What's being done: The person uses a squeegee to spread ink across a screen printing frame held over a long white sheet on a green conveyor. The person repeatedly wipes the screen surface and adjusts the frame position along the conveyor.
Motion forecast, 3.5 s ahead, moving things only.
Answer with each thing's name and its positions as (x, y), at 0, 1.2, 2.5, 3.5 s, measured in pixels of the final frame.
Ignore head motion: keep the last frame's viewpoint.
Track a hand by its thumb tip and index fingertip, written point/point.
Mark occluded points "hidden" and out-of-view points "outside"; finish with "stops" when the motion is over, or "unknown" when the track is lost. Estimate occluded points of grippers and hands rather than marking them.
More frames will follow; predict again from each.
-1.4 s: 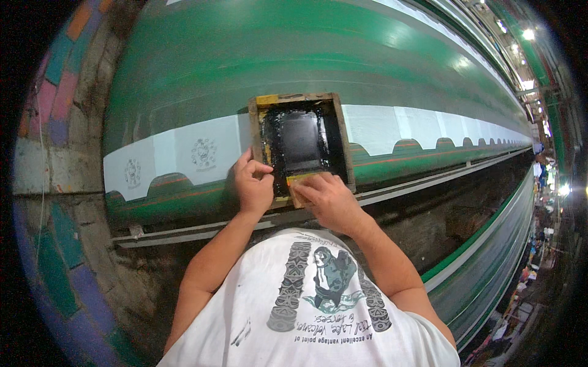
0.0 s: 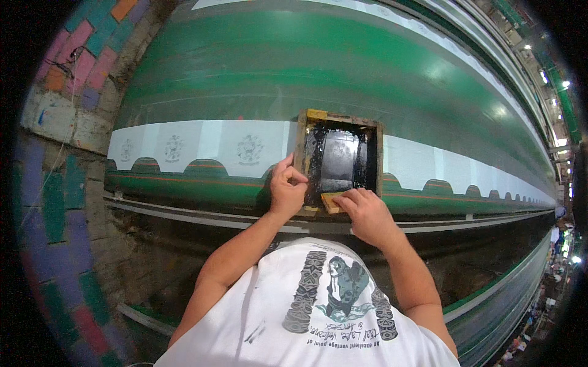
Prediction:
wooden screen printing frame: (339, 162) (337, 164) (407, 171) (408, 173)
small yellow wooden squeegee: (334, 201) (332, 199) (412, 207) (411, 174)
left hand: (302, 184)/(301, 181) (301, 183)/(302, 183) (376, 188)/(379, 188) (378, 182)/(380, 180)
right hand: (352, 214)/(339, 200) (343, 215)/(333, 198) (414, 223)/(416, 210) (421, 184)/(410, 172)

